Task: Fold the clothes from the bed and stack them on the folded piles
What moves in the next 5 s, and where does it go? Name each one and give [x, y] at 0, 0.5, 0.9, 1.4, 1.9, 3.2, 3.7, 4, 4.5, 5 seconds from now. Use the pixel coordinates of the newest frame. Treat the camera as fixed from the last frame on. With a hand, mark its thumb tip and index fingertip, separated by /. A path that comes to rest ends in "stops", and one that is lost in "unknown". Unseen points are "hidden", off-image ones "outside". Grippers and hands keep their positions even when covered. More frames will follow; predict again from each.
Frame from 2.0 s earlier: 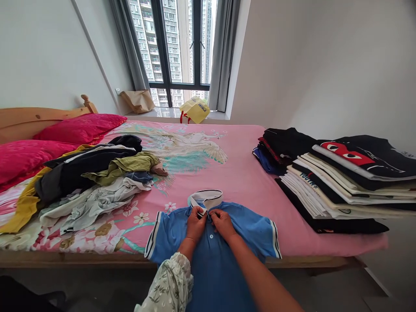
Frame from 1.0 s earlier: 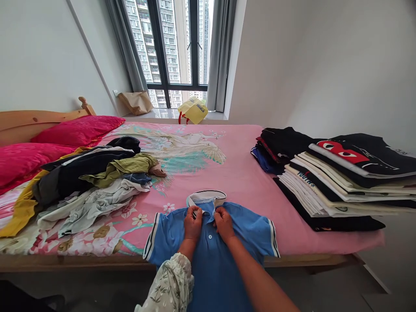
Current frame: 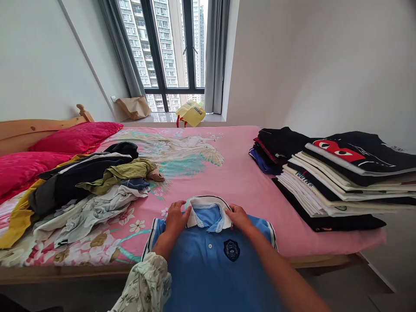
left hand: [189, 207]/[187, 203] [184, 209]/[186, 204] [183, 213]/[190, 206] [191, 211]/[195, 208] [188, 211]/[190, 208] [188, 217]/[192, 212] [189, 211]/[192, 212] [189, 201]/[188, 197] [189, 210]/[194, 210] [194, 205]/[195, 202]
right hand: [225, 212]/[224, 211] [234, 211]/[230, 207] [223, 213]/[222, 211] [223, 216]/[224, 215] [227, 212]/[225, 210] [230, 211]/[226, 209] [224, 207]/[224, 208] [222, 200]/[222, 197] [224, 209]/[219, 210] [218, 208]/[216, 206]

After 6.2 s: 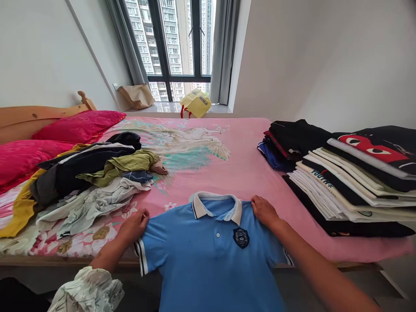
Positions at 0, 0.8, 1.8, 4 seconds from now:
blue polo shirt with white collar: [217, 264] [218, 263] [218, 264] outside
left hand: [151, 217]/[152, 219] [178, 206]/[180, 202] [192, 207]/[194, 199] outside
right hand: [252, 203]/[249, 203] [242, 198]/[242, 197] [234, 200]/[233, 195] outside

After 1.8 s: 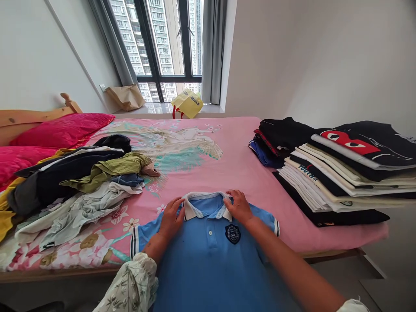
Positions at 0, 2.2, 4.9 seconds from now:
blue polo shirt with white collar: [212, 263] outside [254, 256]
left hand: [184, 208]/[186, 200] outside [152, 187]/[151, 185]
right hand: [226, 200]/[226, 195] outside [273, 145]/[275, 140]

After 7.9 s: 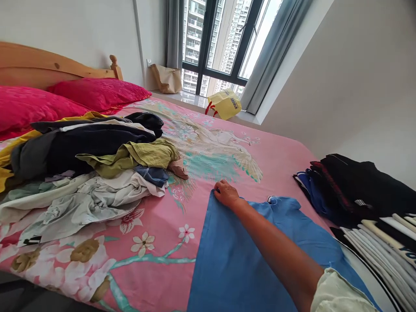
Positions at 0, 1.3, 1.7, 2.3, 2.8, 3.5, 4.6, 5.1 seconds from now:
blue polo shirt with white collar: [254, 264] [235, 242] [242, 244] [251, 243] [243, 235] [241, 232] [251, 234] [264, 237]
right hand: [216, 191]/[216, 189] [199, 173]/[201, 170] [278, 187]/[281, 190] [281, 188]/[281, 182] [275, 187]/[278, 187] [278, 183]/[274, 176] [334, 223]/[328, 214] [375, 276]/[363, 277]

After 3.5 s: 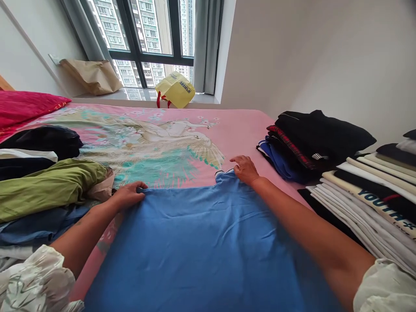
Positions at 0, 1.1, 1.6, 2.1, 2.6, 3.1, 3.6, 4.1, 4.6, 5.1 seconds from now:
blue polo shirt with white collar: [205, 246] [204, 246] [206, 244] [200, 248] [202, 254] [203, 256] [205, 256] [209, 255] [213, 262] [216, 266]
left hand: [141, 196]/[146, 190] [156, 217]/[150, 198] [210, 272]/[207, 242] [190, 302]/[185, 264] [192, 308]/[186, 268] [192, 307]/[185, 270] [193, 307]/[186, 270] outside/[186, 272] outside outside
right hand: [236, 167]/[231, 160] [293, 200]/[286, 189] [344, 251]/[333, 253] [319, 239]/[314, 248] [330, 242]/[335, 255] [330, 242]/[331, 249] [355, 254]/[346, 262] outside outside outside

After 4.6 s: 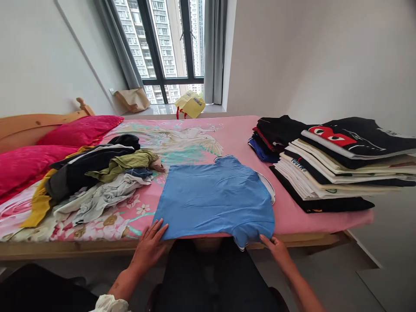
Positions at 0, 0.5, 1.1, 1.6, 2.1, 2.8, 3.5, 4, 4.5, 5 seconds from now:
left hand: [164, 240]/[168, 225] [155, 238]/[162, 229] [238, 247]/[234, 238] [248, 256]/[243, 266] [204, 199]/[207, 192] [232, 192]/[232, 183] [153, 211]/[148, 203] [152, 235]/[147, 237] [154, 235]/[149, 234] [156, 230]/[155, 239]
right hand: [263, 234]/[261, 235] [260, 239]/[258, 238] [266, 241]/[266, 249] [276, 237]/[276, 238] [228, 189]/[222, 183] [237, 184]/[238, 177] [235, 187]/[238, 180] [268, 249]/[269, 243] [258, 234]/[256, 231] [250, 244]/[248, 240]

